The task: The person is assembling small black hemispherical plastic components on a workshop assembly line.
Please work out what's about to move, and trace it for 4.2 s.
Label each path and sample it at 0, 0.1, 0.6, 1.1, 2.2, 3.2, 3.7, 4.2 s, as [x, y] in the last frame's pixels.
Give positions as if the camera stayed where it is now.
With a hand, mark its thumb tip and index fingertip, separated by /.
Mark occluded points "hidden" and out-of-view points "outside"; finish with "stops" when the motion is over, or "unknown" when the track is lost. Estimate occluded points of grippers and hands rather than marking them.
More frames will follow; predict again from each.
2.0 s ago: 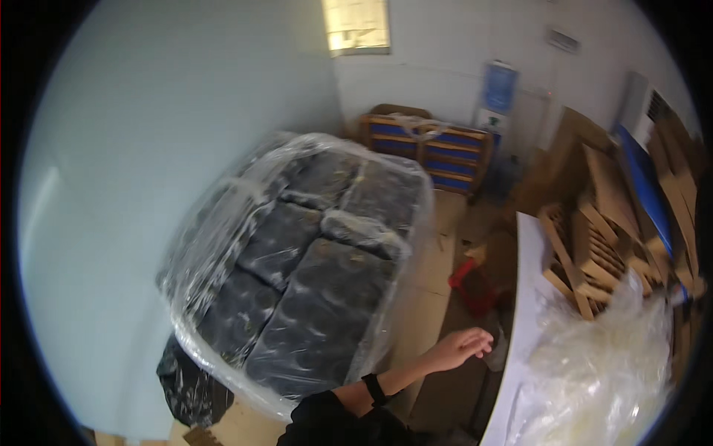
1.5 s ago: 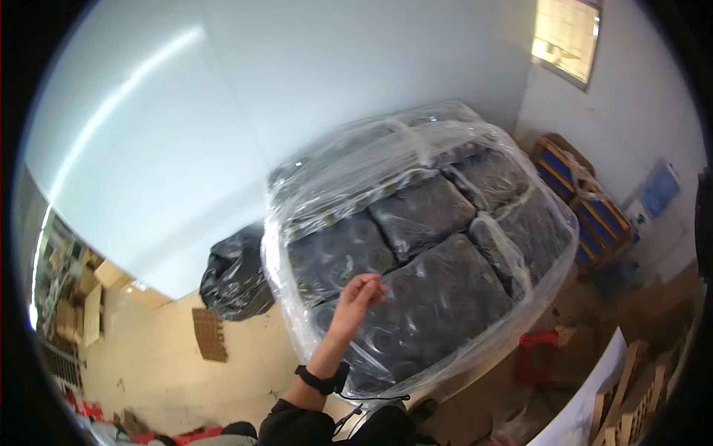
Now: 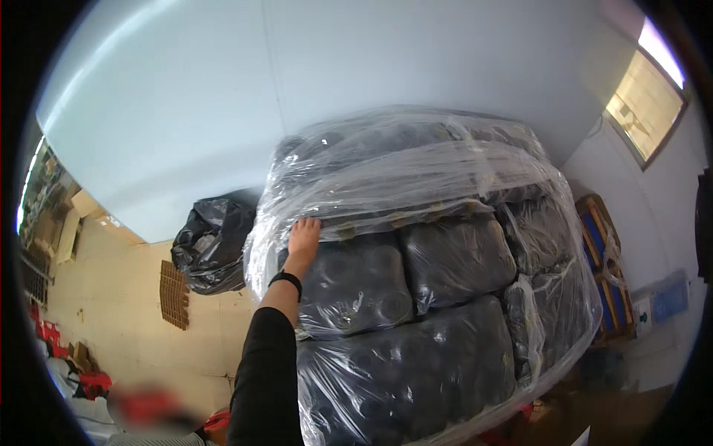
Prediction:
clear plastic bag of black shells: [407, 379] [407, 379] [407, 379] [407, 379] [420, 358] [454, 391] outside hidden
clear plastic bag of black shells: [384, 206] [385, 205] [396, 208] [414, 219] [421, 219] [421, 219] hidden hidden
left hand: [315, 234]/[317, 226] [314, 230]/[315, 225] [327, 234]/[321, 229] [345, 250]/[342, 250] [403, 408]/[397, 396] [403, 376]/[403, 352] outside/[471, 432] unknown
right hand: outside outside outside outside [472, 396]/[472, 390] outside unknown

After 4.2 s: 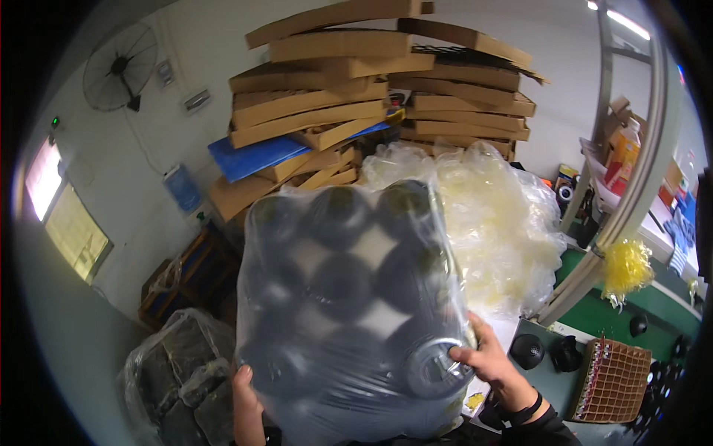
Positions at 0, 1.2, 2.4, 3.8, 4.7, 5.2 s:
clear plastic bag of black shells: [351, 307] [429, 275] [425, 273] [421, 284] [426, 287] [432, 281]
black plastic sphere: hidden [392, 312] [392, 312] [392, 312] [377, 331] hidden
left hand: [245, 368]/[252, 346] [380, 267]/[372, 253] [396, 353]/[397, 349] [336, 385]/[350, 377] [351, 393]/[353, 377] [340, 363]/[331, 354]
right hand: [449, 353]/[446, 314] [473, 300]/[489, 286] [409, 354]/[407, 348] [454, 390]/[459, 372] [436, 394]/[445, 370] [435, 395]/[438, 378]

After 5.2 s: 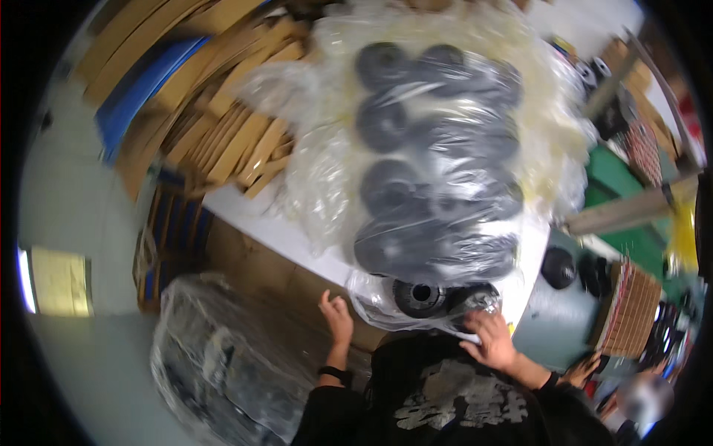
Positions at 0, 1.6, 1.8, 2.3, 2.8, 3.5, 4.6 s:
black perforated half shell: [421, 297] [421, 297] [421, 297] [423, 291] [463, 353] [494, 341] [468, 272]
black plastic half shell: [413, 297] [413, 297] [413, 297] [411, 289] [447, 356] [480, 340] [454, 268]
left hand: [341, 301]/[328, 291] [382, 345]/[379, 340] [386, 359]/[380, 346] [433, 299]/[420, 286] [417, 370]/[423, 329] [470, 339]/[466, 308] [463, 270]/[452, 237]
right hand: [464, 345]/[467, 324] [401, 349]/[401, 343] [396, 376]/[393, 367] [463, 376]/[453, 360] [506, 392]/[509, 335] [503, 368]/[515, 363] [666, 330]/[663, 334]

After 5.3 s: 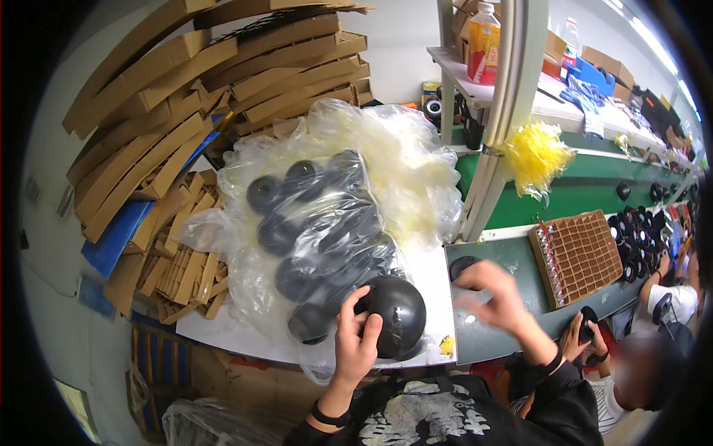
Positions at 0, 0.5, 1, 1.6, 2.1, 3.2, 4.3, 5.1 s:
black perforated half shell: [396, 316] [417, 340] [412, 361] [419, 356] [425, 369] [432, 405] [438, 395] [414, 402]
black plastic half shell: [383, 319] [403, 349] [399, 367] [403, 365] [404, 374] [394, 408] [405, 391] [395, 399]
left hand: [377, 314]/[361, 288] [405, 322]/[402, 305] [411, 333]/[418, 330] [403, 333]/[413, 330] [405, 341]/[418, 335] [403, 379]/[410, 378] [418, 355]/[421, 362] [425, 365]/[428, 370]
right hand: [459, 298]/[462, 285] [446, 355]/[426, 344] [432, 367]/[423, 358] [434, 374]/[432, 364] [438, 375]/[418, 329] [439, 425]/[423, 378] [433, 382]/[435, 376] [430, 395]/[435, 391]

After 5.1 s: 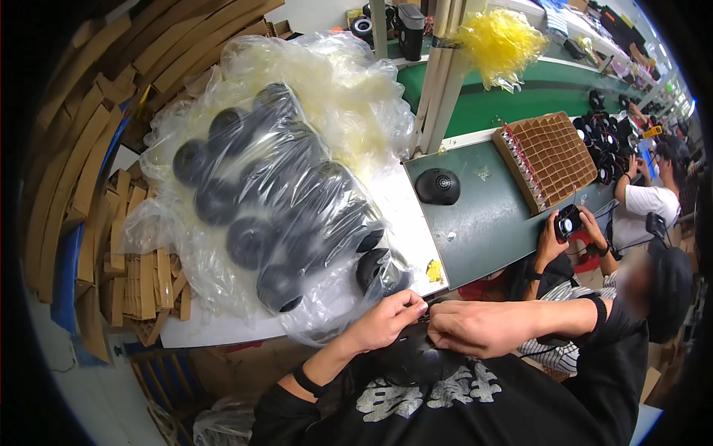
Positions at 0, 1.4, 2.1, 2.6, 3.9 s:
black perforated half shell: [423, 355] [448, 325] [420, 307] [411, 307] [480, 212]
black plastic half shell: [401, 357] [453, 331] [401, 328] [384, 331] [401, 266]
left hand: [422, 306]/[425, 311] [447, 296]/[456, 290] [386, 281]/[406, 273] [364, 283]/[395, 274] [351, 243]/[367, 262]
right hand: [441, 347]/[445, 339] [561, 76]/[563, 74] [531, 82]/[544, 52] [519, 58]/[523, 75] [467, 206]/[482, 186]

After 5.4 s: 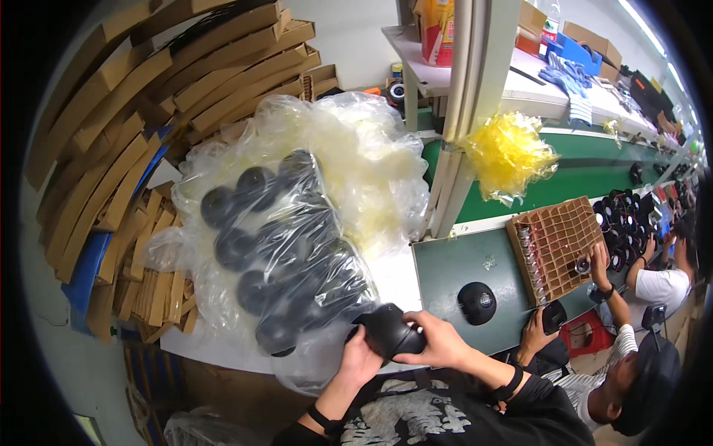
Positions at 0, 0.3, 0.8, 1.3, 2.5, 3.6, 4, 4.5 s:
black plastic half shell: [390, 331] [502, 234] [515, 213] [528, 192] stops
black perforated half shell: hidden [370, 348] [364, 342] [348, 345] [355, 325] [379, 300] [444, 293] [452, 307]
black plastic half shell: hidden [378, 349] [371, 337] [357, 341] [368, 327] [450, 319] [497, 340] [489, 314]
left hand: [364, 325]/[382, 319] [356, 351]/[356, 339] [380, 365]/[373, 352] [374, 363]/[363, 347] [375, 329]/[359, 322] [348, 276]/[372, 273] [417, 274]/[439, 276] [460, 315]/[458, 300]
right hand: [400, 357]/[405, 316] [510, 226]/[500, 230] [517, 210]/[515, 211] [387, 353]/[373, 324] [381, 403]/[381, 402] [467, 315]/[457, 308] [512, 335]/[491, 332] [506, 306]/[487, 305]

